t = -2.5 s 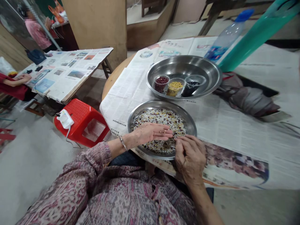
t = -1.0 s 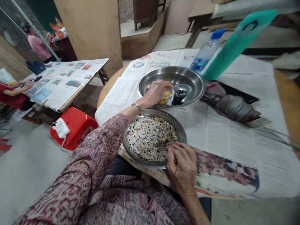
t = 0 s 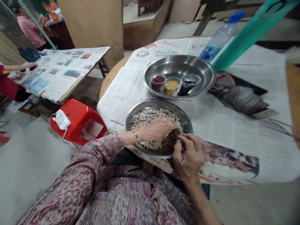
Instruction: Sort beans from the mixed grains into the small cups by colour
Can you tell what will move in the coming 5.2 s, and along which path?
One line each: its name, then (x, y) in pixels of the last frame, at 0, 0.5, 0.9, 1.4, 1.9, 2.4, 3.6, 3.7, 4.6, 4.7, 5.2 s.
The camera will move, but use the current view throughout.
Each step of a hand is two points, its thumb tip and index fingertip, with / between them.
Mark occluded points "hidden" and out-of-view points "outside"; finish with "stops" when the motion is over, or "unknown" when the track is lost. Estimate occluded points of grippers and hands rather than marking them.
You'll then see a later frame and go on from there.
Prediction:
right hand: (178, 142)/(176, 136) (179, 142)/(177, 136) (178, 142)/(176, 137) (168, 135)/(167, 131) (165, 134)/(163, 135) (172, 131)/(170, 129) (169, 131)/(170, 128) (171, 132)/(172, 130) (170, 133)/(168, 131) (169, 133)/(167, 132) (163, 132)/(164, 132)

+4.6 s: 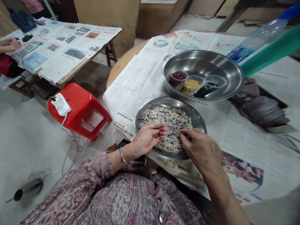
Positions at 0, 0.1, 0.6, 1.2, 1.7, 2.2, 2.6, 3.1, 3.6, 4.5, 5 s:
left hand: (161, 132)/(166, 126) (161, 133)/(167, 126) (163, 129)/(170, 127) (161, 126)/(170, 126) (161, 126)/(169, 126) (161, 126)/(167, 128) (162, 125)/(166, 128) (162, 125)/(167, 125) (164, 130)/(167, 129) (159, 125)/(168, 125) (154, 120)/(167, 125)
right hand: (182, 133)/(178, 132) (180, 133)/(177, 132) (178, 132)/(176, 132) (176, 135)/(173, 134) (181, 133)/(180, 127) (172, 116)/(168, 114) (167, 112)/(164, 114) (171, 122)/(170, 122) (174, 113)/(171, 113) (171, 128)/(168, 125) (162, 133)/(159, 131)

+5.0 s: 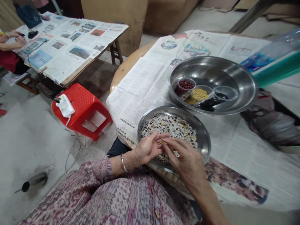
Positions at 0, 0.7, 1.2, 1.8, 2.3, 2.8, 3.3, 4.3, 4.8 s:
left hand: (157, 129)/(170, 136) (159, 130)/(170, 137) (165, 125)/(163, 132) (222, 67)/(228, 77) (214, 67)/(237, 72) (226, 74)/(231, 81) (163, 153)/(162, 152) (165, 136)/(170, 136) (156, 146)/(157, 149)
right hand: (165, 146)/(162, 142) (172, 141)/(170, 142) (178, 156)/(179, 153) (176, 157)/(174, 154) (178, 157)/(176, 153) (179, 157)/(177, 154) (187, 154)/(187, 150) (172, 145)/(169, 143) (181, 143)/(178, 135)

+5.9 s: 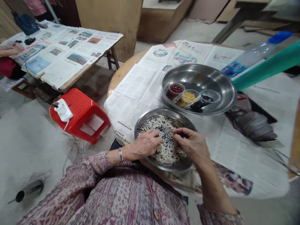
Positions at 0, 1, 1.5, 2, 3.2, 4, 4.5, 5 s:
left hand: (161, 144)/(161, 145) (160, 122)/(162, 124) (156, 131)/(157, 130) (162, 134)/(167, 134) (152, 137)/(156, 138) (153, 136)/(154, 138) (150, 137)/(153, 139) (154, 135)/(156, 137)
right hand: (174, 135)/(171, 133) (181, 147)/(178, 149) (161, 130)/(157, 129) (167, 135)/(164, 133) (158, 130)/(155, 131) (165, 137)/(164, 136) (159, 131)/(160, 127) (163, 128)/(161, 128)

